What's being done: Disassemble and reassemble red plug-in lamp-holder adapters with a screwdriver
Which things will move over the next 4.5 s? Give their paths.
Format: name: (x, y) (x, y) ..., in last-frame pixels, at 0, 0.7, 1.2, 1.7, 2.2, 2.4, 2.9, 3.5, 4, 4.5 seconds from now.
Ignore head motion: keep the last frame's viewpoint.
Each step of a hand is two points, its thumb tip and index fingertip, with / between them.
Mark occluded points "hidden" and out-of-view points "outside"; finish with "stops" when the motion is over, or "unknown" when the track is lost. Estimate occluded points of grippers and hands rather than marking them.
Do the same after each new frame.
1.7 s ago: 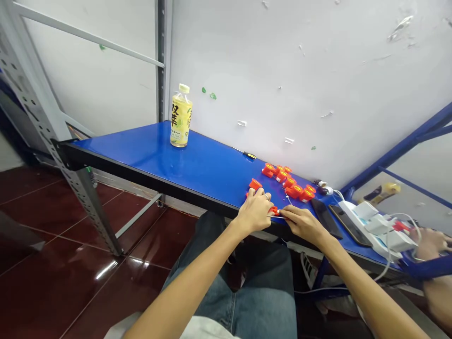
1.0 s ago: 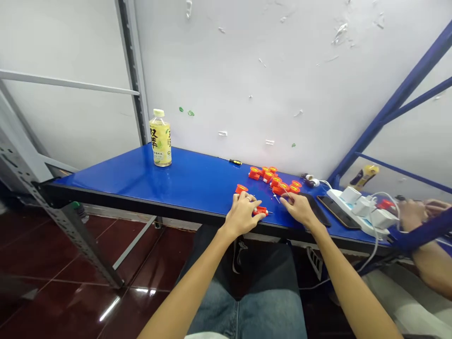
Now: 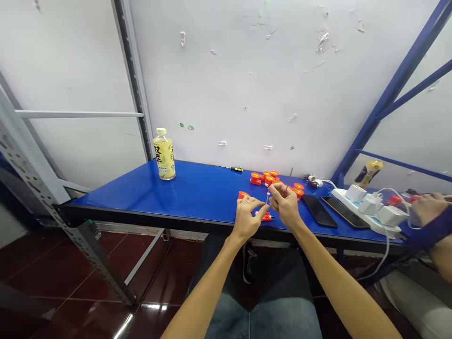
metal prong with white wire: (268, 197) (269, 207) (273, 211) (274, 215) (272, 216) (272, 217) (275, 217) (276, 216) (274, 219) (273, 219)
left hand: (268, 205)/(268, 208) (265, 205)/(260, 208) (266, 216)/(263, 212) (266, 217)/(264, 212) (265, 217)/(267, 210) (264, 217)/(273, 214) stops
right hand: (269, 187)/(265, 188) (273, 206)/(274, 206) (276, 212)/(276, 209) (271, 216)/(271, 213) (273, 219)/(273, 217) (273, 220)/(273, 217) (276, 217)/(275, 215) (280, 217)/(278, 214) (276, 223)/(277, 221) (275, 224)/(278, 222)

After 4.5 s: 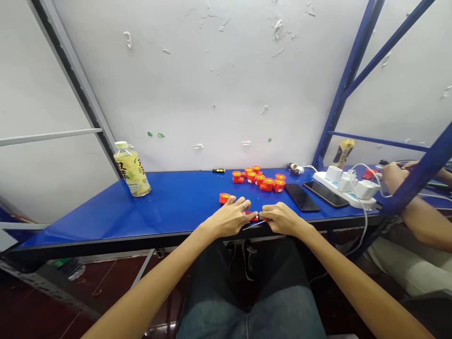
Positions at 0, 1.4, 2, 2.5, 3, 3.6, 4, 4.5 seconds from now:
red adapter cover plate: hidden hidden (230, 205) (230, 206) (231, 208) (252, 212) stops
red-handled screwdriver: hidden (290, 205) (276, 214) (283, 220) (281, 220) stops
left hand: (248, 220)/(257, 216) (251, 216)/(260, 210) (250, 216)/(259, 213) (222, 211)/(227, 201) (226, 207)/(230, 208) (241, 208)/(252, 208) stops
right hand: (259, 222)/(263, 220) (279, 202)/(278, 206) (268, 210)/(263, 207) (274, 216)/(270, 213) (274, 217)/(270, 214) (272, 212)/(268, 211) (273, 214)/(268, 212) (269, 217)/(265, 212)

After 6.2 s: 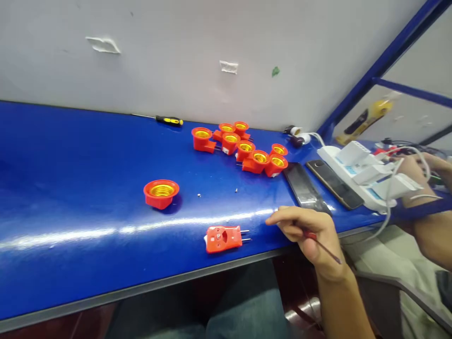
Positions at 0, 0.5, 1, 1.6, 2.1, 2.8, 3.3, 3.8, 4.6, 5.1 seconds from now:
red lamp socket cup: (161, 194) (161, 194) (161, 194) (161, 194) (161, 194) (161, 194) (161, 194) (174, 190) (210, 219) (217, 221)
red-handled screwdriver: (314, 238) (309, 238) (297, 224) (292, 225) (292, 225) (292, 226) (285, 204) (285, 204) stops
right hand: (305, 246)/(270, 224) (277, 231)/(271, 219) (270, 218)/(272, 211) (269, 217)/(271, 216) (270, 215)/(270, 218) (267, 218)/(271, 213) (274, 202)/(279, 205) (277, 204)/(280, 205) (290, 203)/(283, 197) (288, 202)/(281, 197)

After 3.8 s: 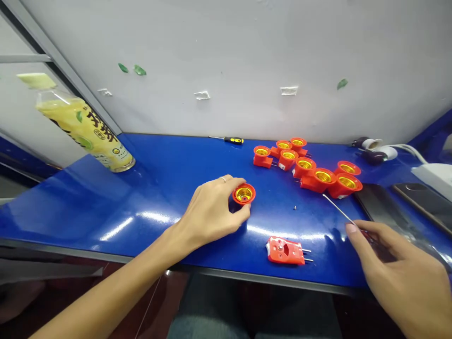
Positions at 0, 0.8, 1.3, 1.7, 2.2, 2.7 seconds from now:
red adapter base shell: (285, 255) (285, 255) (285, 255) (288, 253) (292, 251) (296, 255)
red adapter cover plate: (285, 250) (285, 250) (285, 250) (291, 248) (294, 247) (300, 251)
red lamp socket cup: (244, 196) (274, 226) (281, 229) (284, 233) (285, 242) (284, 243)
left hand: (245, 203)/(247, 186) (283, 228)/(285, 214) (287, 237)/(298, 218) (281, 241)/(303, 222) (274, 246)/(307, 225) (277, 252)/(291, 231)
right hand: (347, 227)/(350, 228) (366, 228)/(354, 219) (365, 227)/(352, 220) (364, 228)/(351, 220) (363, 227)/(356, 218) unknown

